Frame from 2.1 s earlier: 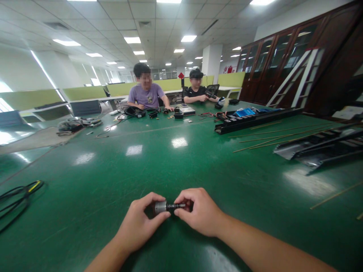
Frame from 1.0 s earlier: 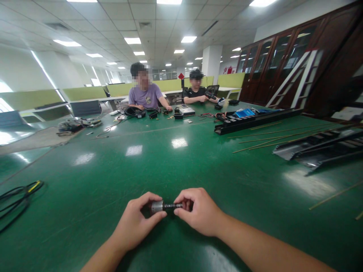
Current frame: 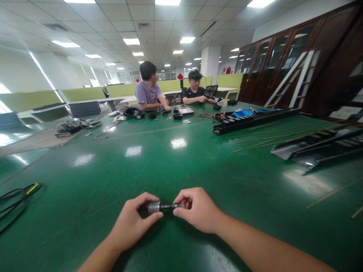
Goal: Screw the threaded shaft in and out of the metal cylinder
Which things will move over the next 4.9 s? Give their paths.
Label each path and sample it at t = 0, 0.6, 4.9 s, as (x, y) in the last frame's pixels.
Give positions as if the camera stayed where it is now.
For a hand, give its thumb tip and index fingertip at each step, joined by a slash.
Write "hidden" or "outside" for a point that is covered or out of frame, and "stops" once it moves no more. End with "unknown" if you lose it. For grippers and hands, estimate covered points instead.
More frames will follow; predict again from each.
right hand: (176, 212)/(175, 210) (177, 210)/(176, 207) outside/(162, 253)

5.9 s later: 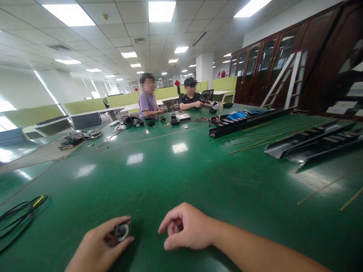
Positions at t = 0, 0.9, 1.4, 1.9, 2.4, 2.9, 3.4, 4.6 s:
metal cylinder with threaded shaft: (119, 233) (165, 212) stops
left hand: (131, 237)/(128, 221) (167, 218)/(165, 211) (169, 221)/(168, 213) stops
right hand: (163, 257)/(158, 234) (174, 220)/(167, 211) (174, 219)/(170, 217) stops

